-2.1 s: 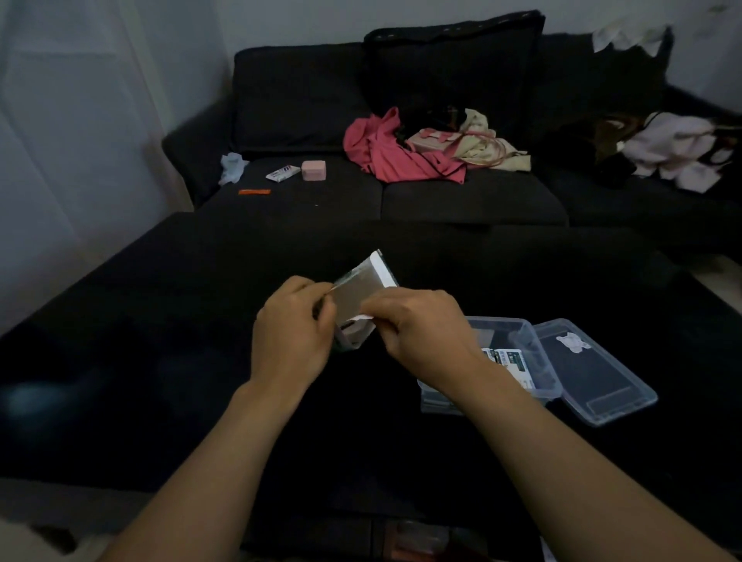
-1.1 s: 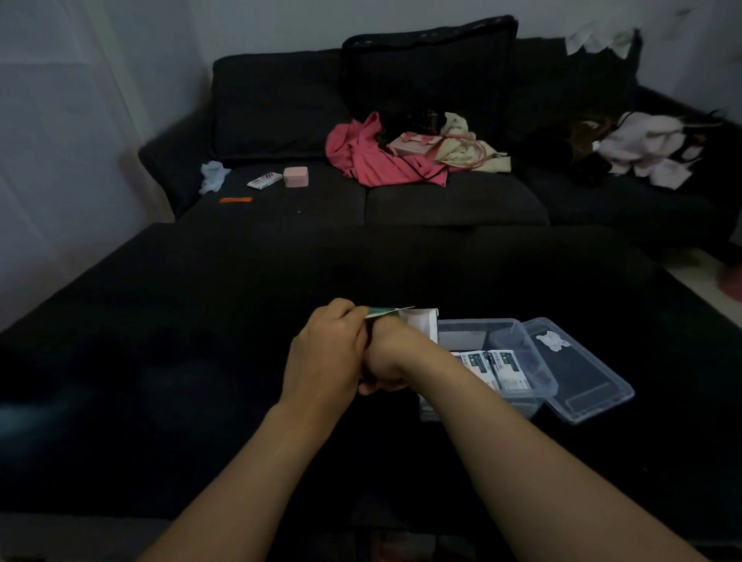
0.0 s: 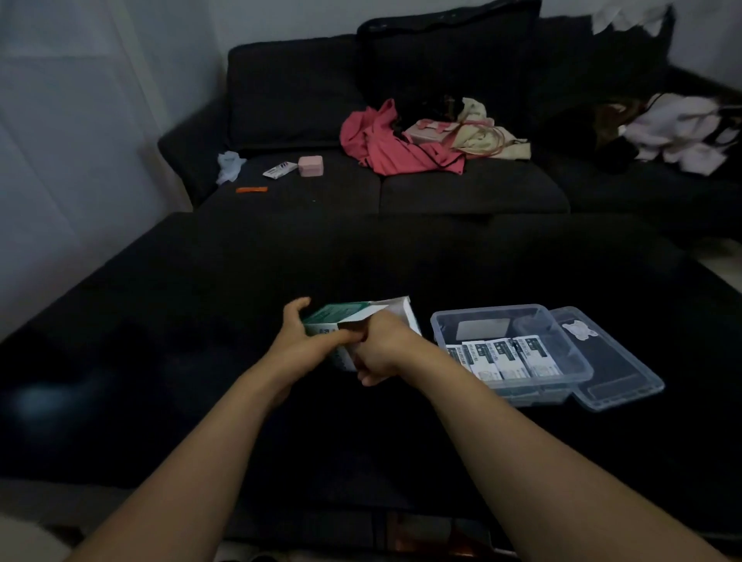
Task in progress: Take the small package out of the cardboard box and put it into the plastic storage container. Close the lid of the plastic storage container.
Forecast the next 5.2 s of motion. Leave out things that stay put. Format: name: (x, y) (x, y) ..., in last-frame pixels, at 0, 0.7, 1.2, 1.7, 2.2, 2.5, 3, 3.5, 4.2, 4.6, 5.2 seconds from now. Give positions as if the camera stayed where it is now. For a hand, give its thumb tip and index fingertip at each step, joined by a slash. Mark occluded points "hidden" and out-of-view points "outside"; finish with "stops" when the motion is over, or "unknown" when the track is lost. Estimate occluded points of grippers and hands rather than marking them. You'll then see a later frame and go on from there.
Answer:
green and white cardboard box: (345, 322) (334, 294) (311, 277) (325, 292) (321, 314) stops
small white bandage package: hidden hidden (349, 286) (400, 295) (390, 321) (401, 327) (397, 324) (405, 325) (473, 345) (449, 358) (437, 364)
left hand: (362, 333)/(319, 300) (349, 325)/(303, 278) (307, 286)/(305, 284) (313, 293)/(311, 305) (398, 348)/(384, 263) (399, 324)/(409, 320) (413, 281)/(444, 317) (390, 284)/(429, 326) (458, 351)/(436, 361) (444, 355)/(432, 371) (430, 352)/(415, 372)
right hand: (358, 359)/(358, 348) (353, 327)/(340, 310) (361, 287)/(356, 294) (407, 305)/(401, 308) (400, 324)/(403, 327) (391, 310)/(395, 336) (422, 291)/(407, 282) (413, 294)/(399, 291) (475, 322)/(468, 329) (449, 347)/(447, 350) (444, 352)/(441, 333)

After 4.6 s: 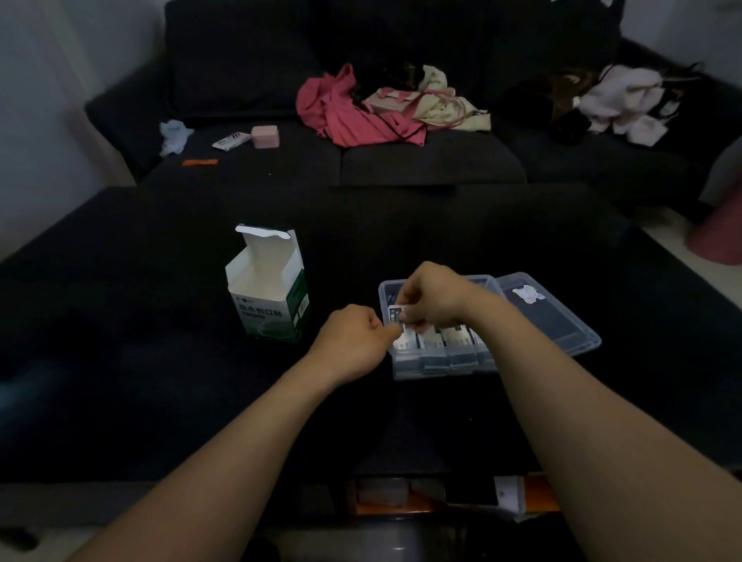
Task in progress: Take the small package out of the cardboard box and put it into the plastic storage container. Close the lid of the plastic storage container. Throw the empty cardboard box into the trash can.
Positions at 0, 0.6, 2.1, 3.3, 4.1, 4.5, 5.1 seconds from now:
clear plastic lid with sticker: (550, 314) (550, 314) (403, 299) (410, 315) (406, 311) (405, 310) (424, 309)
left hand: (395, 323)/(382, 340) (380, 322)/(366, 342) (326, 295)/(337, 306) (351, 307)/(335, 309) (353, 302)/(332, 326) (351, 300)/(333, 323) (232, 296)/(190, 251)
right hand: (401, 316)/(399, 319) (396, 321)/(393, 303) (430, 350)/(403, 276) (414, 322)/(413, 266) (439, 317)/(466, 314) (439, 315)/(464, 305) (256, 312)/(260, 264)

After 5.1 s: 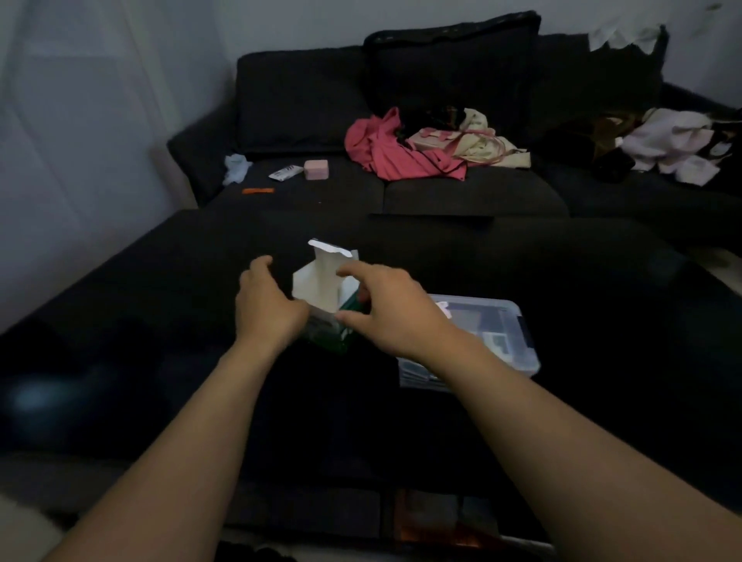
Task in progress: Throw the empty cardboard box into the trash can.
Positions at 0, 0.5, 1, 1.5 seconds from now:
green and white cardboard box: (326, 299) (237, 296) outside outside
left hand: (305, 304)/(270, 261) (277, 335)/(221, 269) outside outside
right hand: (332, 317)/(336, 274) (248, 307)/(258, 313) outside outside

